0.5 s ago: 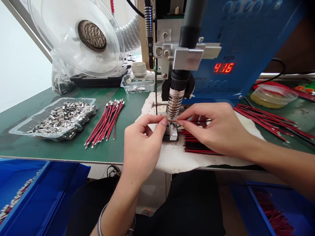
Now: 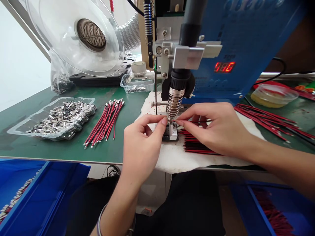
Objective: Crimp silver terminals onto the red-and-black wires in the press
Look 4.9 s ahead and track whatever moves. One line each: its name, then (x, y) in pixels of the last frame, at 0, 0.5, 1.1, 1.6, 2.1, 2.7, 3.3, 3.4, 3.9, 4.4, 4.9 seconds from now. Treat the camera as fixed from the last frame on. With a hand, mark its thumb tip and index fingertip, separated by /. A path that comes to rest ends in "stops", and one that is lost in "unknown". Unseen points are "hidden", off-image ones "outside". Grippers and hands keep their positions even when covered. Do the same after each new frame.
left hand: (167, 118)/(167, 123) (169, 117)/(167, 123) (168, 119)/(167, 124) (169, 119)/(167, 123) (172, 120)/(167, 125) (169, 120)/(167, 124) (169, 120)/(167, 125) (168, 120)/(166, 124) (169, 120)/(165, 125) (170, 119)/(167, 125) (121, 105)/(122, 116)

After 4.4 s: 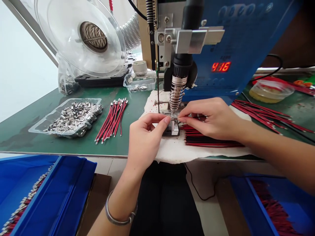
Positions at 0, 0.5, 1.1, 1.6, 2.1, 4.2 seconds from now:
red-and-black wire: (187, 118) (188, 117) (187, 117) (187, 117) (187, 117) (190, 111)
small silver terminal: (173, 119) (173, 119) (173, 119) (172, 120) (172, 120) (170, 112)
left hand: (171, 115)/(169, 121) (129, 105)/(129, 114) (73, 110)/(68, 119) (80, 118)/(73, 119) (77, 121)/(71, 121) unknown
right hand: (181, 119)/(179, 125) (181, 118)/(180, 123) (181, 118)/(180, 124) (181, 118)/(180, 125) (181, 118)/(179, 124) (183, 111)/(181, 117)

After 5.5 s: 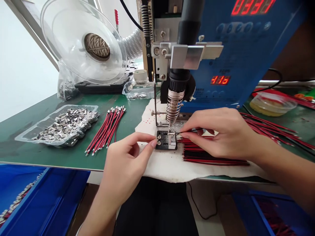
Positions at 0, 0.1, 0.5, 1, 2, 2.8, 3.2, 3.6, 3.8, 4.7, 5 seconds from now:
red-and-black wire: (190, 132) (190, 132) (194, 136) (194, 153) (98, 161) (105, 133) hidden hidden hidden hidden hidden
small silver terminal: (171, 134) (171, 135) (173, 136) (180, 140) (108, 121) hidden hidden hidden hidden hidden hidden
small silver terminal: (157, 140) (155, 141) (149, 142) (140, 144) (140, 144) (140, 144) (140, 144) (140, 144) (140, 144) (142, 143) (155, 126)
red-and-black wire: hidden hidden hidden hidden hidden hidden hidden (184, 137) (183, 135) (184, 128) (186, 128)
left hand: (151, 140)/(151, 143) (143, 140)/(143, 143) (137, 143)/(139, 146) (193, 164)/(201, 174) (108, 141)/(100, 151) (114, 119)/(103, 129) (113, 116)/(102, 127) unknown
right hand: (184, 132)/(182, 138) (184, 134)/(183, 139) (184, 136)/(187, 141) (190, 147)/(200, 158) (193, 133)/(189, 138) (190, 134)/(191, 137) (190, 137)/(186, 141) (189, 135)/(186, 138) (186, 134)/(184, 136) (181, 128)/(179, 133) (179, 130)/(178, 134)

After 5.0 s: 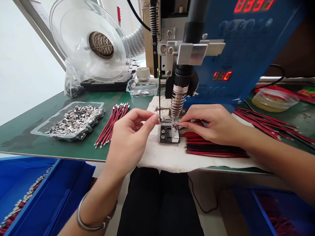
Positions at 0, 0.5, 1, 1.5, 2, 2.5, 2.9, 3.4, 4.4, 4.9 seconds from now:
small silver terminal: (160, 119) (170, 122) (172, 123) stops
left hand: (160, 115)/(157, 120) (171, 121)/(168, 123) (172, 121)/(169, 124) (173, 123)/(170, 124) (172, 123)/(170, 125) (171, 122)/(170, 125) (171, 121)/(170, 125) (170, 121)/(170, 125) (172, 122)/(169, 126) (171, 123)/(169, 128)

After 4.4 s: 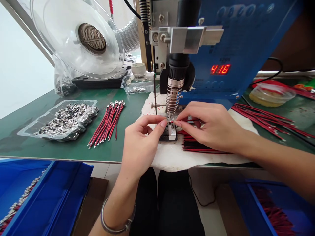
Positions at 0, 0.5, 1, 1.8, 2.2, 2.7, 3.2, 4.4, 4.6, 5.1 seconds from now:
small silver terminal: (169, 121) (169, 122) (169, 121) (170, 123) (169, 123) (170, 123) (169, 122) (168, 117) (168, 118) (170, 137)
red-and-black wire: (185, 122) (186, 122) (186, 122) (186, 122) (186, 122) (187, 121) (187, 121) (190, 117) (190, 118) (191, 144)
left hand: (168, 119)/(165, 123) (167, 120)/(166, 125) (167, 120)/(166, 125) (160, 113)/(161, 135) (156, 115)/(158, 138) (156, 116)/(159, 139) (174, 102)/(166, 126) (156, 116)/(159, 140) (155, 116)/(158, 139) (192, 157)/(196, 159)
right hand: (177, 122)/(177, 125) (180, 123)/(176, 127) (181, 122)/(175, 130) (181, 122)/(175, 130) (181, 123)/(176, 130) (181, 122)/(178, 126) (181, 123)/(178, 128) (184, 117)/(179, 123) (184, 118)/(180, 125) (185, 139)/(192, 146)

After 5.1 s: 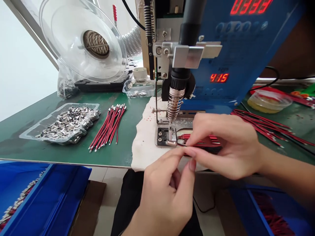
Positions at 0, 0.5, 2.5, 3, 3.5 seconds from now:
small silver terminal: (170, 143) (128, 114) hidden hidden hidden
red-and-black wire: (191, 151) (142, 150) hidden hidden hidden
left hand: (192, 163)/(196, 165) (143, 145)/(146, 156) unknown
right hand: (185, 146)/(193, 153) (192, 130)/(193, 135) (183, 135)/(183, 137) (185, 138)/(185, 141) (193, 138)/(195, 140)

